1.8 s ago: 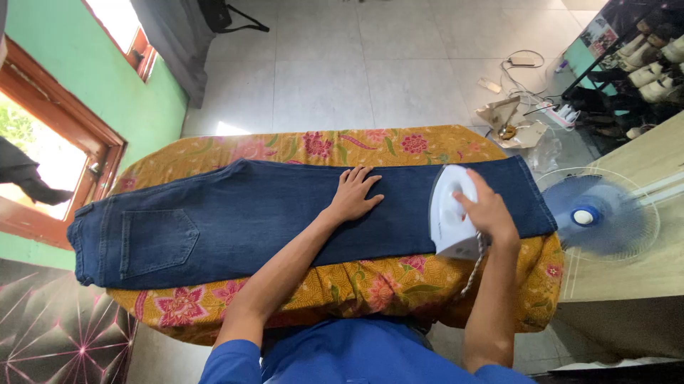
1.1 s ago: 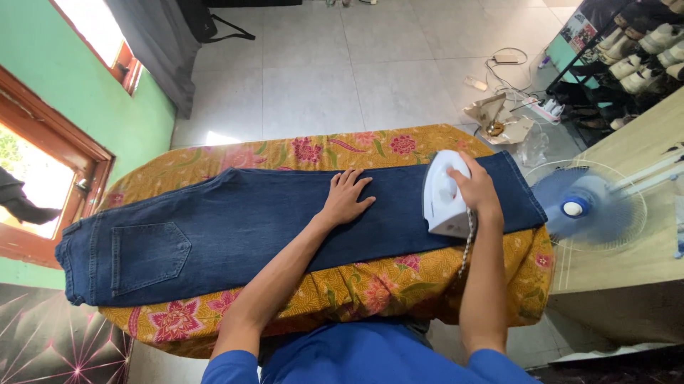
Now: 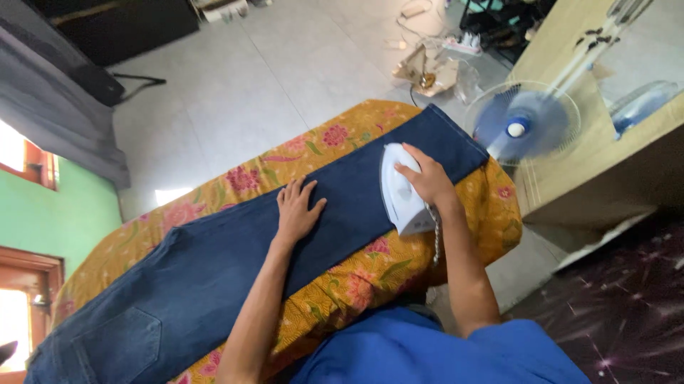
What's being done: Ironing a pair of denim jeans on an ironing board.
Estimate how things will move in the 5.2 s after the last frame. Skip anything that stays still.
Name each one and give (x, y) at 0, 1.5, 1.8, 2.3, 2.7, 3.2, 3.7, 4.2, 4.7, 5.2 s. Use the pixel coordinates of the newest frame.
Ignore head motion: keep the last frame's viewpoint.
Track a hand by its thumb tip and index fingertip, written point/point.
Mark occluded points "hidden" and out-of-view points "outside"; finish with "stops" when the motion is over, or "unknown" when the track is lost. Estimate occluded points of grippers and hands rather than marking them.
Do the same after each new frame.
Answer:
white clothes iron: (406, 190) (408, 168) (409, 192) (415, 186) (419, 160) (443, 191) (439, 150) (456, 183) (439, 146) (438, 182)
right hand: (397, 165)/(406, 145) (399, 146)/(412, 125) (400, 171)/(414, 149) (411, 161)/(423, 142) (414, 136)/(421, 119) (442, 166)/(455, 150) (437, 124)/(442, 107) (451, 158)/(460, 138) (435, 122)/(440, 104) (431, 155)/(434, 139)

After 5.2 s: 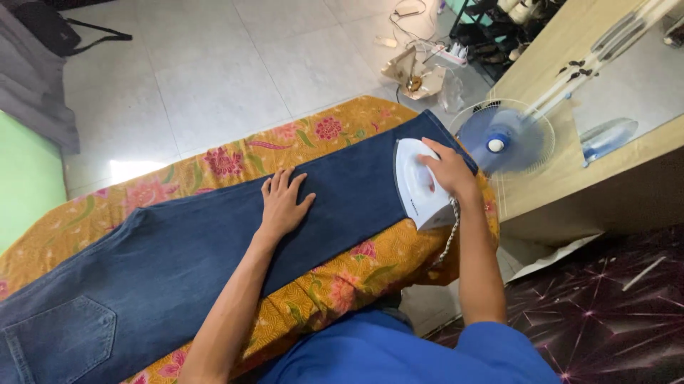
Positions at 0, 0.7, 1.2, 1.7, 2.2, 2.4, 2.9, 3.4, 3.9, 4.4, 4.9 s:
white clothes iron: (423, 185) (407, 158) (400, 188) (387, 150) (387, 181) (389, 194) (384, 191) (371, 168) (389, 189) (371, 195) (339, 185)
right hand: (420, 156)/(423, 140) (404, 128)/(411, 112) (396, 161)/(403, 143) (381, 121)/(388, 106) (378, 153)/(385, 135) (381, 171)/(388, 151) (373, 168)/(378, 146) (360, 146)/(361, 127) (383, 181)/(365, 155) (368, 183)/(346, 162) (334, 172)/(316, 154)

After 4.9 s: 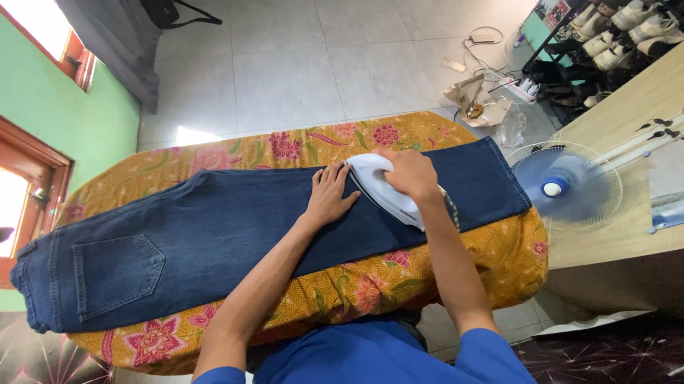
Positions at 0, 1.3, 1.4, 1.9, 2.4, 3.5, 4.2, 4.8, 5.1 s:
white clothes iron: (390, 188) (374, 179) (364, 175) (329, 175) (342, 187) (280, 199) (282, 202) (291, 202) (279, 194)
left hand: (358, 195)/(347, 164) (267, 193)/(262, 176) (267, 192)/(262, 176) (255, 187)/(247, 174) (239, 186)/(222, 172) (212, 179)/(209, 167) (214, 184)/(216, 171) (217, 186)/(215, 174) (222, 187)/(215, 175)
right hand: (388, 174)/(374, 153) (378, 166)/(362, 152) (367, 160)/(354, 150) (328, 159)/(317, 153) (341, 169)/(329, 159) (272, 186)/(264, 178) (269, 184)/(263, 174) (285, 192)/(281, 175) (270, 181)/(265, 168)

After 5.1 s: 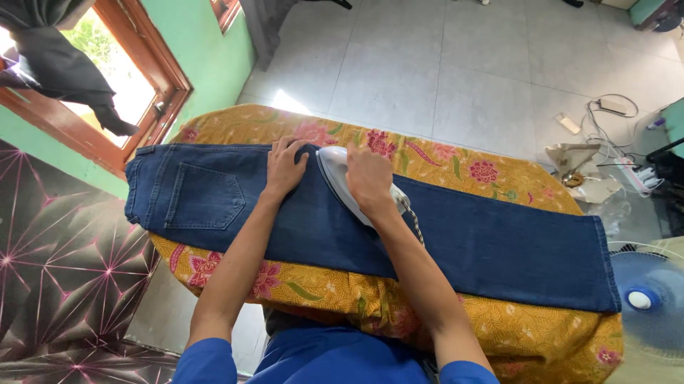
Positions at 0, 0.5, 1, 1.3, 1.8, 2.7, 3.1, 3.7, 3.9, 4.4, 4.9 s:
white clothes iron: (357, 182) (344, 168) (347, 175) (359, 192) (377, 217) (349, 189) (343, 187) (397, 213) (389, 206) (354, 169) (344, 171)
right hand: (355, 167)/(355, 154) (342, 147)/(343, 140) (340, 153)/(332, 138) (357, 171)/(354, 160) (374, 201)/(370, 187) (344, 176)/(343, 154) (340, 171)/(339, 155) (401, 194)/(403, 172) (392, 190)/(394, 165) (355, 147)/(354, 143) (340, 145)/(341, 144)

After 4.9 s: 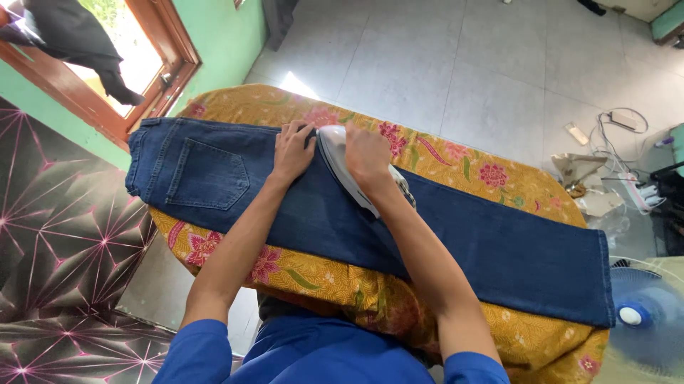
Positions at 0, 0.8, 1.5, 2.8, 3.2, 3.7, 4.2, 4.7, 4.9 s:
white clothes iron: (355, 164) (354, 171) (331, 171) (296, 155) (287, 159) (291, 166) (296, 174) (296, 174) (312, 187)
left hand: (314, 140)/(313, 125) (308, 137)/(308, 124) (238, 145)/(227, 126) (228, 142)/(229, 136) (220, 139)/(218, 137) (226, 140)/(224, 137) (229, 142)/(227, 137) (236, 147)/(234, 142) (238, 145)/(236, 141)
right hand: (354, 137)/(354, 136) (355, 151)/(352, 142) (329, 153)/(328, 142) (302, 139)/(295, 126) (276, 141)/(267, 130) (285, 145)/(277, 136) (292, 156)/(284, 144) (293, 150)/(284, 139) (303, 166)/(298, 156)

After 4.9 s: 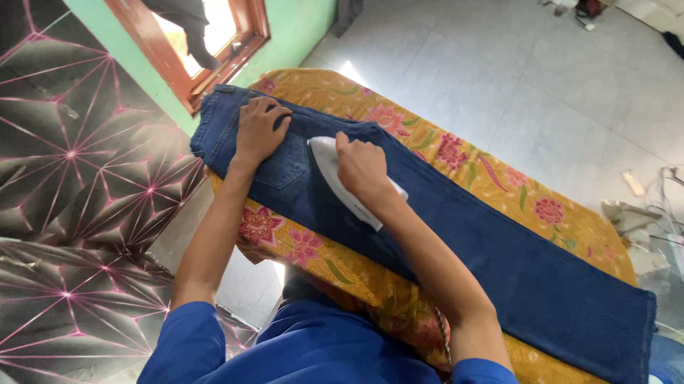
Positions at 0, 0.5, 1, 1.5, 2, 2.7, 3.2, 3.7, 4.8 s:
white clothes iron: (352, 179) (359, 201) (338, 176) (365, 217) (359, 219) (345, 211) (370, 217) (348, 170) (341, 148)
left hand: (289, 121)/(288, 116) (291, 123)/(288, 116) (288, 128)/(299, 121) (295, 130)/(299, 122) stops
right hand: (348, 157)/(346, 145) (342, 183)/(357, 161) (318, 154)/(320, 130) (347, 201)/(341, 174) (337, 219)/(320, 193) (318, 208)/(309, 181) (351, 197)/(356, 171) (332, 147)/(335, 121) (324, 120)/(325, 101)

